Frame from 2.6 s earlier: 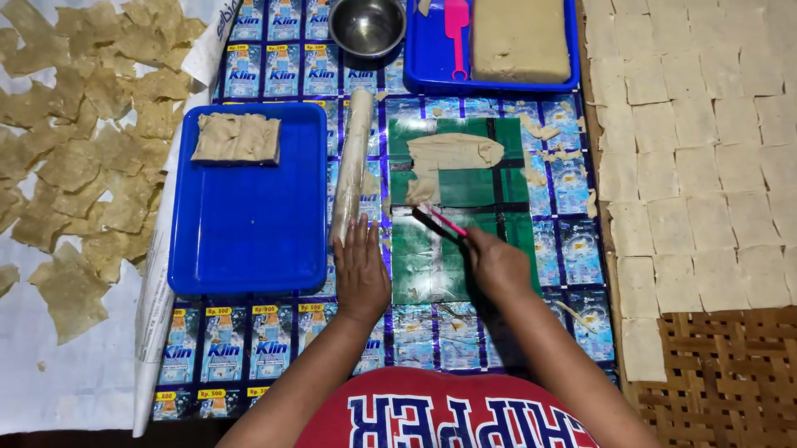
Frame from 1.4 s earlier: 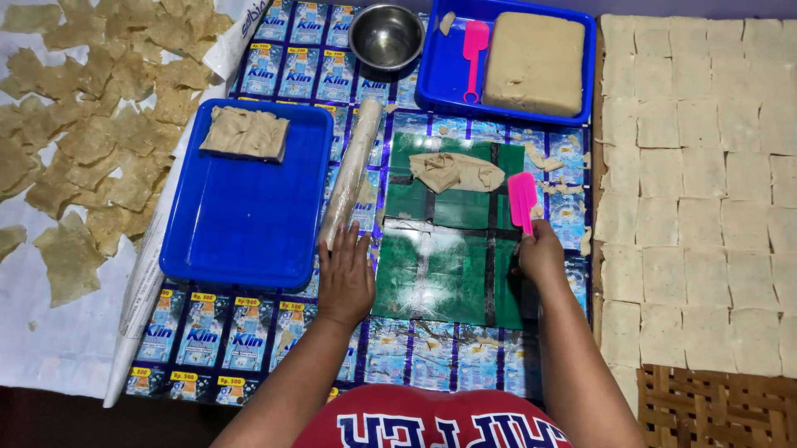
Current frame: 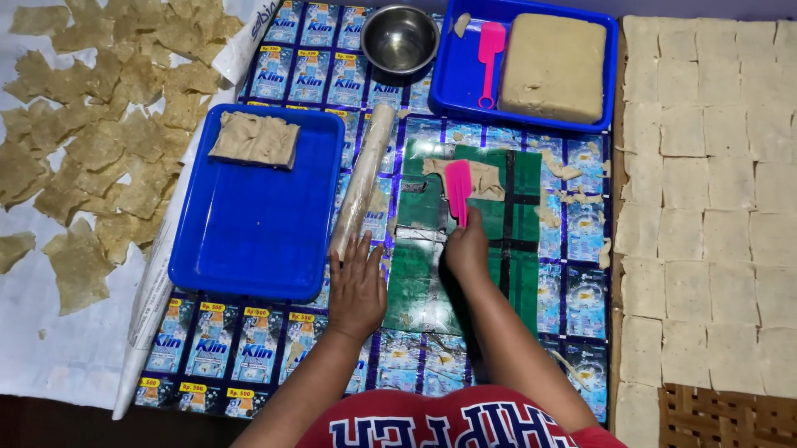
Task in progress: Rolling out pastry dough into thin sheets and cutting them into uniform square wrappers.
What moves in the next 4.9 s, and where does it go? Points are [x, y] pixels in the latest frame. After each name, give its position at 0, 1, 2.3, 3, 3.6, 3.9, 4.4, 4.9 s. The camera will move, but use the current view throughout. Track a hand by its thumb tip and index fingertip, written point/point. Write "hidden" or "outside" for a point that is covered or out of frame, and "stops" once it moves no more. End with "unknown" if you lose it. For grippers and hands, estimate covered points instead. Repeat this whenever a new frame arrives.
pink plastic spatula: [461, 205] [509, 168] [562, 203] [578, 209] stops
plastic-wrapped rolling pin: [362, 180] [362, 180] [362, 180] [369, 180] [474, 180] [477, 182] [475, 188] [477, 197]
thin beige dough sheet: [468, 179] [474, 183] [472, 188] [449, 184] [454, 192] [457, 196] [458, 196] [460, 204]
left hand: [381, 271]/[381, 245] [450, 174]/[457, 161] [409, 204]/[451, 166] [362, 225]/[345, 192] [440, 194]/[458, 161] [450, 151]/[436, 156] [443, 151]/[434, 159] [442, 156]/[436, 126]
right hand: [461, 225]/[462, 206] [534, 183]/[519, 175] [572, 242]/[566, 209] [473, 191]/[485, 160] [504, 159]/[517, 166] [510, 162]/[522, 170] [514, 166]/[523, 176] [510, 152]/[519, 127]

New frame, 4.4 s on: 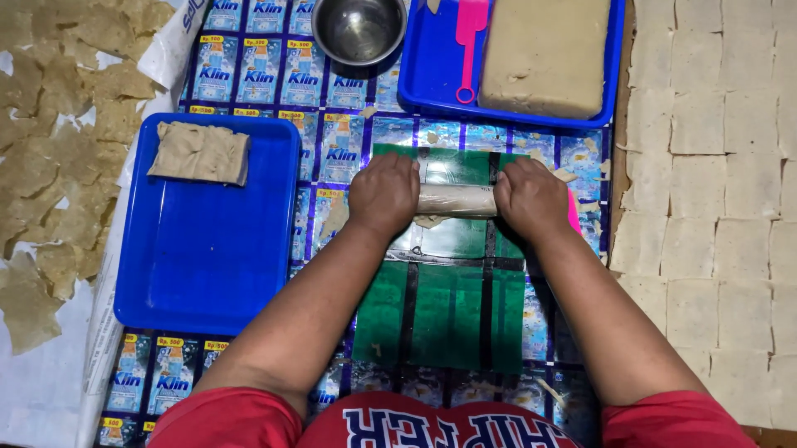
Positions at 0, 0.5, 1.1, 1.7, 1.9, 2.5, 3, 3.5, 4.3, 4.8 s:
plastic-wrapped rolling pin: [456, 200] [460, 210] [451, 215] [449, 223] [445, 238] [450, 229] [433, 252] [433, 281] [455, 243] [417, 226]
thin beige dough sheet: [433, 220] [437, 227] [445, 199] [447, 202] [445, 212] [444, 252] [453, 221] [460, 225] [379, 200] [416, 204]
left hand: [416, 166]/[407, 174] [416, 170]/[408, 134] [414, 180]/[413, 150] [412, 197]/[406, 167] [411, 221]/[404, 190] [415, 190]/[408, 155] [417, 199]/[409, 156] [448, 208]/[459, 174] [473, 175]/[473, 148] [378, 192]/[373, 154]
right hand: [498, 175]/[510, 185] [493, 161]/[503, 129] [485, 177]/[491, 141] [480, 194]/[492, 158] [479, 214]/[493, 183] [483, 182]/[494, 147] [452, 289]/[464, 244] [434, 315]/[457, 279] [484, 301]/[501, 270] [447, 183]/[456, 155]

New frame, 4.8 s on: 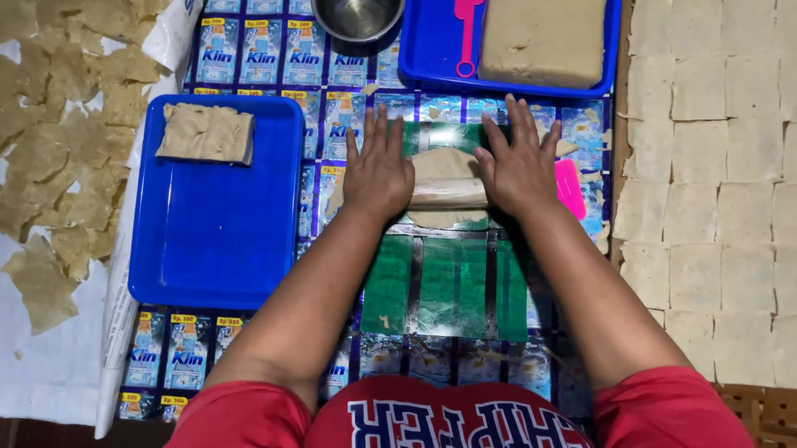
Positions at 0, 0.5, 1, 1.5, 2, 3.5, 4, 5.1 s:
pink plastic spatula: [572, 194] [572, 194] [572, 194] [572, 194] [572, 194] [572, 194] [544, 212] [478, 208]
plastic-wrapped rolling pin: [447, 193] [439, 203] [444, 196] [444, 197] [440, 203] [434, 206] [344, 160] [345, 155]
left hand: [406, 160]/[399, 121] [403, 185]/[399, 149] [407, 157]/[398, 122] [409, 176]/[398, 143] [403, 190]/[395, 157] [393, 228]/[379, 202] [350, 224]/[327, 193] [352, 221]/[329, 193]
right hand: [477, 149]/[485, 120] [470, 193]/[487, 153] [476, 163]/[489, 125] [480, 176]/[496, 141] [487, 185]/[501, 151] [540, 190]/[544, 173] [550, 202]/[563, 200] [490, 203]/[502, 203]

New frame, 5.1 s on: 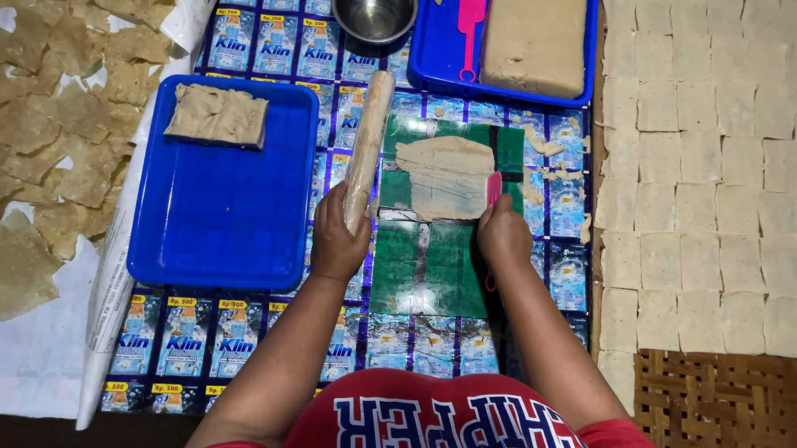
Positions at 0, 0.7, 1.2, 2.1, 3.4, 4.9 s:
pink plastic spatula: [493, 203] [525, 215] [506, 215] [468, 211] [448, 254] [422, 238]
right hand: [489, 210]/[499, 210] [537, 219]/[539, 219] [522, 217]/[521, 213] [478, 220]/[484, 220] [449, 269]/[452, 264] [436, 256]/[448, 249]

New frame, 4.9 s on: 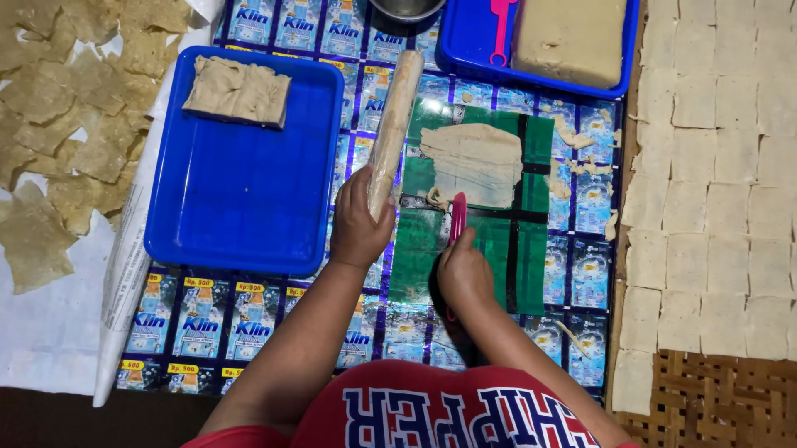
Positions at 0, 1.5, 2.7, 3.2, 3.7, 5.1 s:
pink plastic spatula: [457, 227] [560, 191] [524, 164] [536, 164] [544, 167] [490, 207]
plastic-wrapped rolling pin: [392, 134] [394, 137] [392, 135] [393, 136] [389, 137] [390, 159]
left hand: [389, 201]/[373, 170] [391, 200]/[375, 170] [386, 200]/[371, 169] [386, 202]/[371, 171] [386, 202]/[371, 171] [455, 171]/[479, 178]
right hand: [454, 247]/[465, 241] [566, 194]/[573, 197] [532, 166]/[540, 168] [549, 177]/[540, 159] [553, 165]/[555, 165] [492, 239]/[494, 217]

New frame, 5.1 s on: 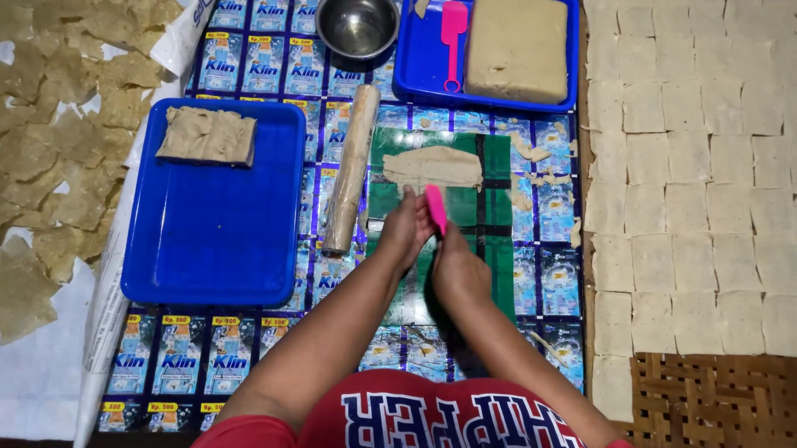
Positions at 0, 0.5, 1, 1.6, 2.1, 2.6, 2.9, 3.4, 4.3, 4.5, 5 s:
pink plastic spatula: [438, 217] [472, 245] [520, 309] [520, 309] [520, 309] [520, 309] [520, 309] [520, 309] [491, 301] [469, 282] [451, 260]
plastic-wrapped rolling pin: [351, 169] [351, 169] [351, 169] [351, 169] [351, 169] [351, 169] [351, 169] [351, 169] [351, 169] [348, 186] [361, 187]
square dough wrapper: hidden [416, 206] [456, 262] [570, 366] [666, 435] outside outside [693, 446] [664, 424] stops
left hand: [405, 187]/[432, 191] [410, 192]/[408, 189] [432, 255]/[437, 243] [552, 349]/[555, 337] [670, 410]/[668, 404] [716, 432]/[718, 426] [710, 430]/[718, 417] [706, 420]/[697, 415] [389, 305]/[399, 284] [369, 290]/[370, 271] [370, 286]/[369, 266]
right hand: [445, 247]/[448, 226] [471, 276]/[480, 249] [506, 256]/[474, 251] [602, 392]/[602, 374] outside outside outside outside [489, 351]/[496, 320] [488, 309]/[482, 285] [467, 273]/[460, 277]

